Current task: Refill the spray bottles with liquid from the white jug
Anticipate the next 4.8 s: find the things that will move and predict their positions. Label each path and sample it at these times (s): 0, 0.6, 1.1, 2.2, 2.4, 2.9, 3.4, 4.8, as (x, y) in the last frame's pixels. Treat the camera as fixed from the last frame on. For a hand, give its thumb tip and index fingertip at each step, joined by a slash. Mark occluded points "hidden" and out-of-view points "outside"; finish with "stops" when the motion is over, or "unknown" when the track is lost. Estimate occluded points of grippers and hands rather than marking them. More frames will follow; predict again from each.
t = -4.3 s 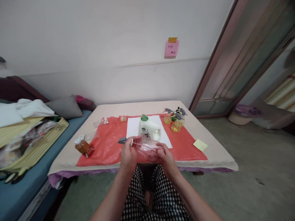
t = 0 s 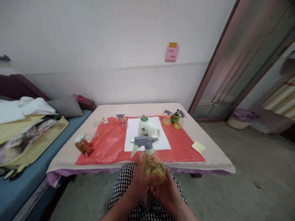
yellow ribbed bottle: (154, 168) (152, 175) (151, 176) (159, 124) (159, 120) (151, 111) (147, 108) (157, 146)
gray spray head with pale green trigger: (144, 143) (129, 151) (128, 151) (102, 140) (102, 141) (101, 143) (96, 144) (114, 142)
left hand: (160, 174)/(152, 156) (144, 155)/(148, 154) (140, 150)/(146, 154) (103, 135)/(111, 134) (104, 138)/(111, 137) (104, 140)/(112, 139) (101, 139)/(110, 139) (121, 134)/(128, 136)
right hand: (165, 167)/(150, 170) (159, 177)/(154, 166) (160, 171)/(148, 170) (165, 125)/(166, 122) (163, 119)/(163, 116) (153, 109)/(155, 104) (148, 109)/(147, 99) (169, 147)/(167, 139)

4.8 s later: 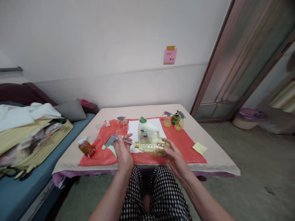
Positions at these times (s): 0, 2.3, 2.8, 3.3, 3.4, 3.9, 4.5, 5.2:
yellow ribbed bottle: (153, 146) hidden hidden (124, 132) stops
gray spray head with pale green trigger: (111, 142) hidden hidden (121, 126) stops
yellow ribbed bottle: (179, 125) (179, 125) (179, 125) (181, 127) (181, 132) (155, 154) (147, 157) (152, 175)
gray spray head with pale green trigger: (181, 115) (181, 115) (181, 115) (187, 117) (188, 120) (157, 137) (135, 139) (133, 152)
right hand: (164, 147)/(163, 139) (153, 156)/(152, 160) (175, 128)/(179, 128) (179, 123)/(183, 122) (180, 127)/(183, 127) (155, 153)/(157, 146) (157, 151)/(146, 157) (159, 169)/(148, 169)

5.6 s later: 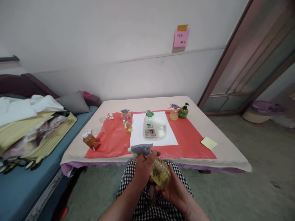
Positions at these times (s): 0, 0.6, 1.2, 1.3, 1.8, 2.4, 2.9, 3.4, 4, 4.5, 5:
yellow ribbed bottle: (159, 171) (168, 141) (163, 114) (163, 109) (152, 103) (159, 106) (165, 141) (156, 145) (167, 147) (155, 148) (149, 154)
gray spray head with pale green trigger: (141, 150) (108, 135) (105, 142) (107, 143) (104, 144) (104, 144) (105, 138) (121, 137) (101, 138) (119, 138) (123, 140)
left hand: (154, 150)/(158, 153) (114, 127)/(122, 128) (113, 135)/(118, 135) (115, 136)/(120, 137) (114, 137)/(117, 138) (114, 137)/(118, 139) (113, 129)/(120, 131) (130, 131)/(135, 133) (107, 129)/(116, 129) (128, 132)/(134, 133) (136, 137)/(140, 139)
right hand: (168, 166)/(154, 168) (174, 145)/(173, 137) (166, 113)/(168, 106) (162, 108)/(166, 100) (151, 101)/(155, 92) (159, 106)/(164, 96) (173, 139)/(169, 138) (167, 143)/(164, 138) (177, 148)/(176, 139) (164, 150)/(165, 140) (159, 150)/(152, 151)

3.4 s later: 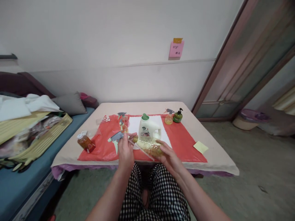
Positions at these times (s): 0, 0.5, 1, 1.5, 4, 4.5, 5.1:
yellow ribbed bottle: (150, 147) (160, 149) (148, 150) (143, 156) hidden hidden (119, 139)
gray spray head with pale green trigger: (117, 138) (97, 138) (115, 139) (118, 140) hidden hidden (116, 132)
smooth yellow bottle: (169, 119) (169, 119) (169, 119) (169, 119) hidden (173, 126) (173, 167)
gray spray head with peach trigger: (170, 111) (170, 111) (170, 111) (170, 111) hidden (180, 117) (180, 154)
left hand: (126, 133)/(130, 135) (103, 130)/(112, 130) (124, 133)/(129, 135) (130, 139)/(134, 141) unknown
right hand: (160, 146)/(158, 141) (169, 150)/(168, 142) (157, 152)/(159, 142) (152, 151)/(145, 153) unknown

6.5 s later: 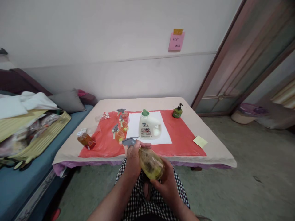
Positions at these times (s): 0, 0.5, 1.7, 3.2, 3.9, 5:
smooth yellow bottle: (151, 164) (150, 165) (154, 108) (156, 108) (158, 139) (142, 158)
gray spray head with peach trigger: (130, 142) (127, 144) (97, 140) (100, 141) (103, 132) (119, 144)
left hand: (140, 142)/(145, 147) (144, 147)/(144, 147) (104, 132)/(110, 133) (109, 133)/(114, 135) (108, 122)/(116, 124) (129, 143)/(137, 143)
right hand: (152, 177)/(158, 160) (156, 168)/(154, 157) (155, 110)/(158, 100) (157, 109)/(161, 101) (167, 136)/(163, 133) (149, 150)/(139, 153)

